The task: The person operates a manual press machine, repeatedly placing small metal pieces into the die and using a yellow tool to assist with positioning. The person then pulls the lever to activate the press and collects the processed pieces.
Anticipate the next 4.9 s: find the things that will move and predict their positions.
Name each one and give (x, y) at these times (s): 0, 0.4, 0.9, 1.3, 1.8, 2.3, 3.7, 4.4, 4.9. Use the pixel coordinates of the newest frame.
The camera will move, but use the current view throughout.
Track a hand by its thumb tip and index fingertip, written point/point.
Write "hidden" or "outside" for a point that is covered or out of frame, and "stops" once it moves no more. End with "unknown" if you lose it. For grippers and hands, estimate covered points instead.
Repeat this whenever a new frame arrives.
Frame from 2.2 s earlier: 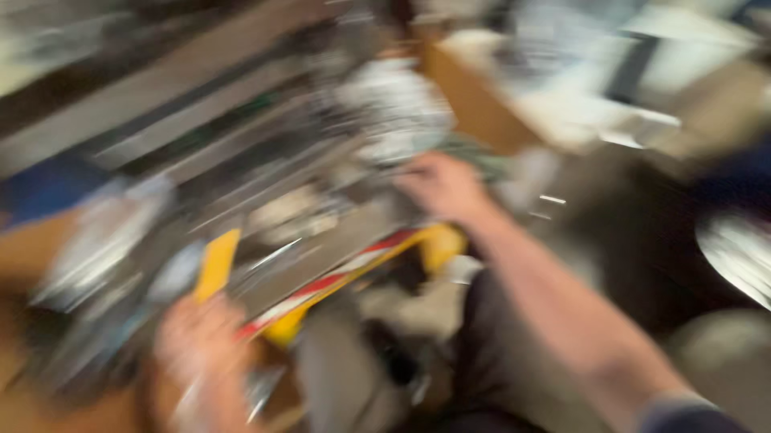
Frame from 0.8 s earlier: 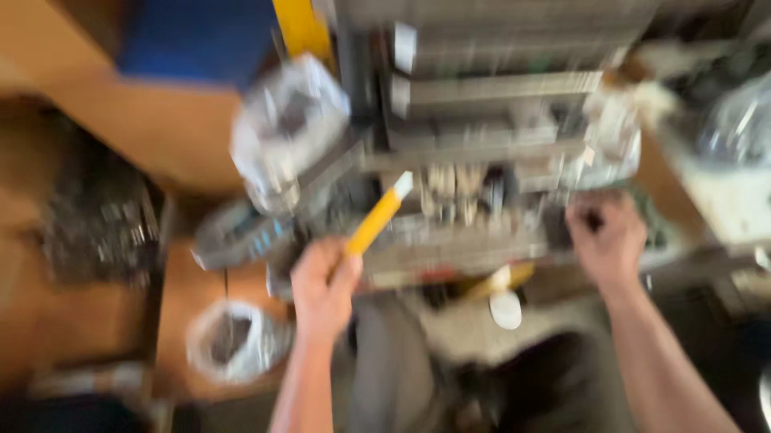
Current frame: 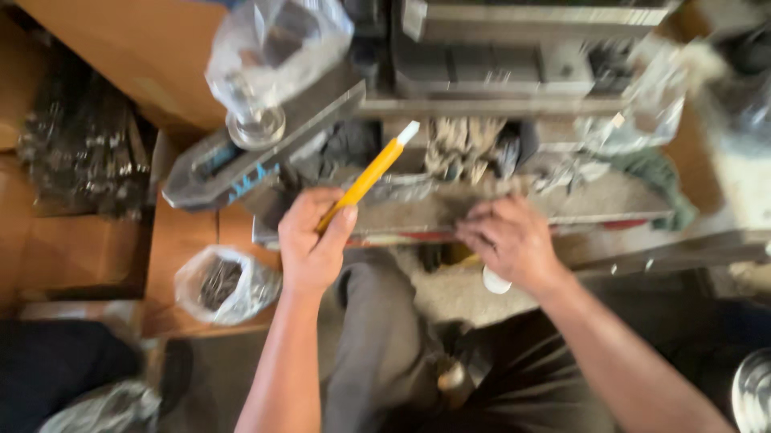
yellow stick tool with metal tip: (369, 177) (361, 175) (356, 178) (346, 183) (349, 179) (360, 174) (368, 173) (370, 174) (362, 161)
left hand: (349, 213)/(343, 200) (346, 208)/(342, 194) (344, 206)/(340, 197) (336, 210)/(334, 198) (338, 209)/(335, 198) (345, 204)/(341, 195) (355, 201)/(349, 189) (356, 201)/(350, 190) (334, 193)/(332, 186)
right hand: (457, 235)/(462, 225) (507, 131)/(505, 122) (432, 66)/(453, 27) (425, 65)/(455, 15) (441, 88)/(483, 3) (432, 104)/(465, 6) (512, 192)/(517, 197) (515, 195)/(517, 200) (516, 205)/(518, 205)

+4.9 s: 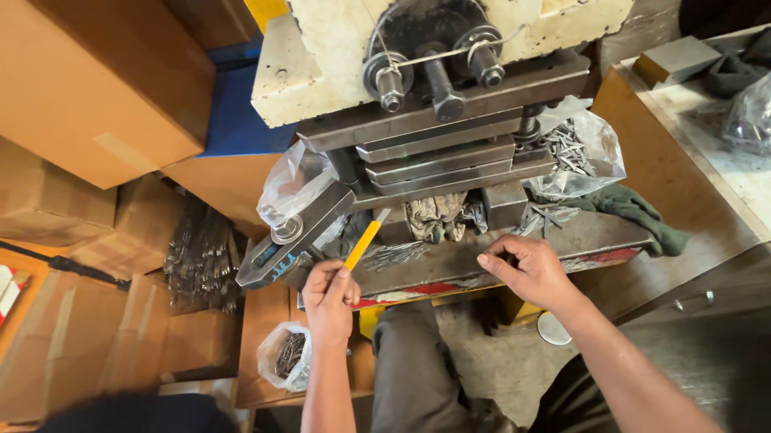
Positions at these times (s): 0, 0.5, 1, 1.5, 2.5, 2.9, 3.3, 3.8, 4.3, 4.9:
yellow stick tool with metal tip: (361, 245) (366, 177) (382, 178) (386, 185) (392, 178) (356, 252) (352, 259) stops
left hand: (344, 271)/(342, 266) (352, 185)/(352, 183) (369, 195)/(365, 194) (372, 208)/(369, 206) (376, 194)/(375, 194) (342, 277)/(339, 275) stops
right hand: (482, 261)/(488, 260) (482, 262)/(490, 261) (482, 261)/(488, 260) (480, 262)/(485, 260) (479, 262)/(485, 258) (453, 249)/(453, 225) (382, 187)/(394, 135) (391, 199)/(398, 143) (307, 212)/(301, 208) (373, 214)/(376, 163)

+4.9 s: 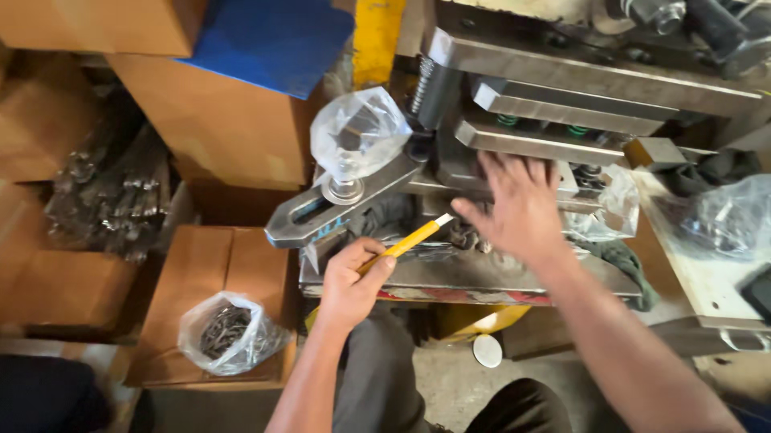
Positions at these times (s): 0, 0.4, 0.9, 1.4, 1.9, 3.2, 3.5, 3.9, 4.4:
right hand: (458, 202)/(485, 151) (455, 189)/(479, 146) (458, 187)/(487, 143) (462, 182)/(464, 175) (456, 154)/(460, 155) (470, 195)/(484, 135) (462, 194)/(486, 131) (495, 219)/(498, 207) (447, 276)/(454, 251)

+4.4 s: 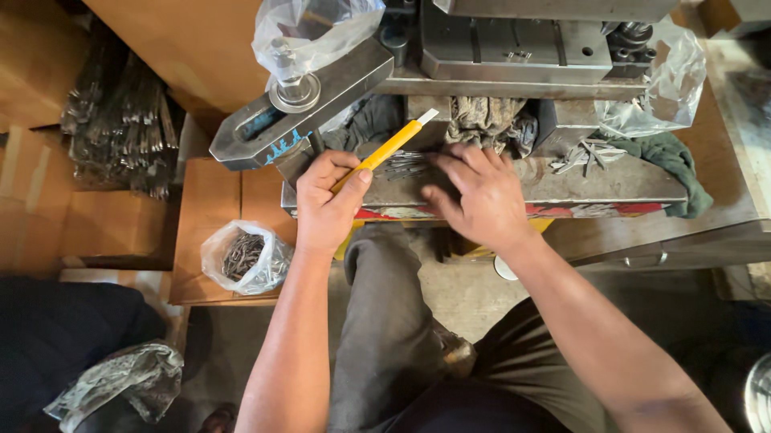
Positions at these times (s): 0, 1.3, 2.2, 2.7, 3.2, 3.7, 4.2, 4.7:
small thin metal strip: hidden (451, 170) (498, 152) (490, 160) (495, 11) hidden hidden hidden
right hand: (431, 190)/(438, 159) (465, 178)/(469, 166) (499, 157)/(494, 139) (505, 156)/(506, 142) (518, 34)/(515, 26) (482, 48)/outside (451, 27)/outside (461, 35)/outside

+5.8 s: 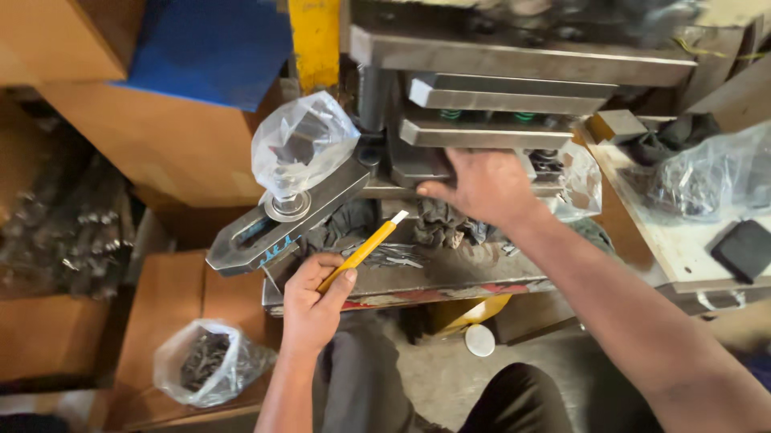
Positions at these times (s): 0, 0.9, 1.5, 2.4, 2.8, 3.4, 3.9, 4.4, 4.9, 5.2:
yellow stick tool with metal tip: (364, 250) (477, 157) (449, 154) (447, 154) (461, 155) (456, 155) (461, 181) (358, 230) stops
left hand: (350, 275)/(346, 265) (462, 169)/(460, 168) (435, 162)/(434, 158) (438, 160)/(434, 160) (454, 165)/(447, 167) (448, 163)/(441, 161) (440, 211)/(436, 208) (349, 256)/(341, 243) stops
right hand: (418, 190)/(438, 126) (496, 250)/(497, 239) (499, 256)/(501, 243) (498, 258)/(500, 245) (499, 259)/(501, 244) (496, 259)/(499, 245) (507, 251)/(511, 234) (488, 197)/(518, 136) (506, 187)/(537, 158) (534, 174)/(537, 169)

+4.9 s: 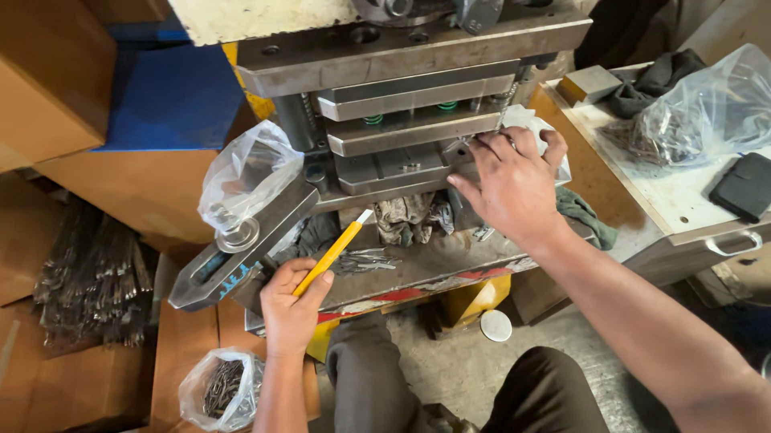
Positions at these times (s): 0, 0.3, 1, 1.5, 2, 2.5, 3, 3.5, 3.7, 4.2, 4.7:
small pressed metal strip: (464, 144) (463, 148) (497, 118) (571, 137) hidden hidden hidden hidden hidden hidden hidden
right hand: (454, 182)/(477, 147) (477, 163)/(479, 158) (498, 134)/(503, 133) (577, 137)/(575, 131) (429, 189)/(446, 147) (448, 209)/(451, 157) (437, 201)/(459, 140) (421, 194)/(440, 127) (414, 181)/(434, 119) (409, 175)/(436, 119) (406, 174)/(430, 115)

